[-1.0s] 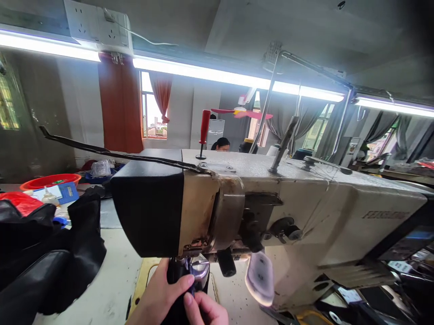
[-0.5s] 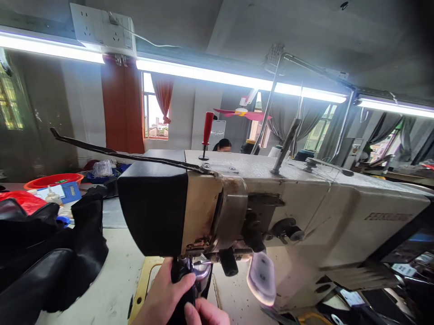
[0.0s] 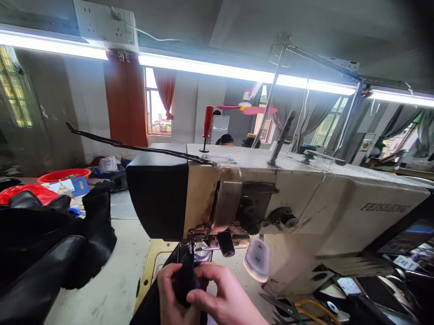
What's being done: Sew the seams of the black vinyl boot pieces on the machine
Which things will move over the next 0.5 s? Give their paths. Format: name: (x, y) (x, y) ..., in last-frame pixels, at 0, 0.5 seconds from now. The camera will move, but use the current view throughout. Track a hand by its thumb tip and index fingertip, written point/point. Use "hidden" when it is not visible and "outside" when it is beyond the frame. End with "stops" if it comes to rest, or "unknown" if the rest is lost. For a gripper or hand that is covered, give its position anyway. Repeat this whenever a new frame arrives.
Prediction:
right hand: (191, 289)/(193, 285) (185, 290)/(176, 297)

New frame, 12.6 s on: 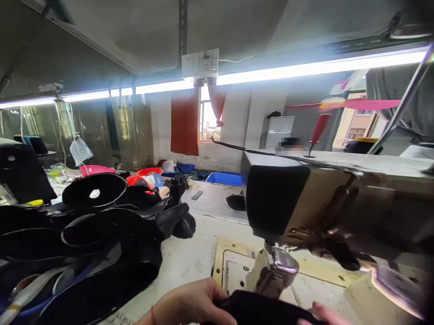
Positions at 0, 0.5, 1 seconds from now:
black vinyl boot piece: (264, 311) (300, 299) (290, 300)
left hand: outside/(226, 320) (271, 245)/(270, 260) (274, 265)/(276, 262)

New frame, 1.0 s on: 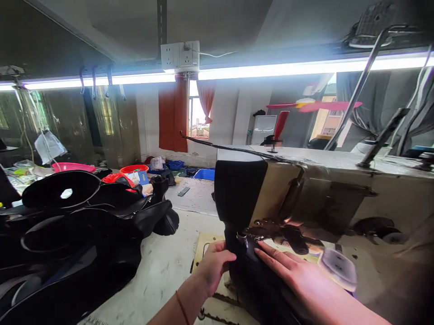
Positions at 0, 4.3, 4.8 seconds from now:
black vinyl boot piece: (256, 284) hidden (272, 273)

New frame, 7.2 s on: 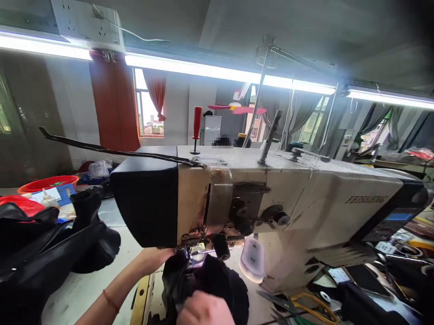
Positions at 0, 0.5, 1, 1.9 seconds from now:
black vinyl boot piece: (200, 287) (196, 286) (193, 286) (186, 281)

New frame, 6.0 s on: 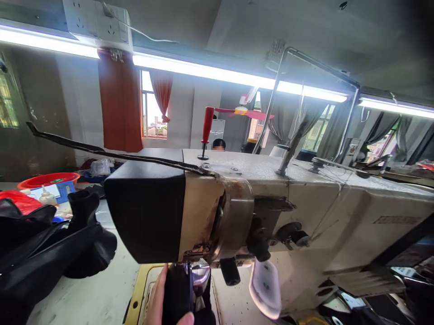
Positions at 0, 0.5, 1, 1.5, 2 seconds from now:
black vinyl boot piece: (180, 296) (182, 298) (180, 305) outside outside
left hand: (177, 294)/(163, 263) (189, 279)/(181, 260) (187, 309)/(178, 277) (168, 322)/(181, 307) (167, 297)/(174, 299)

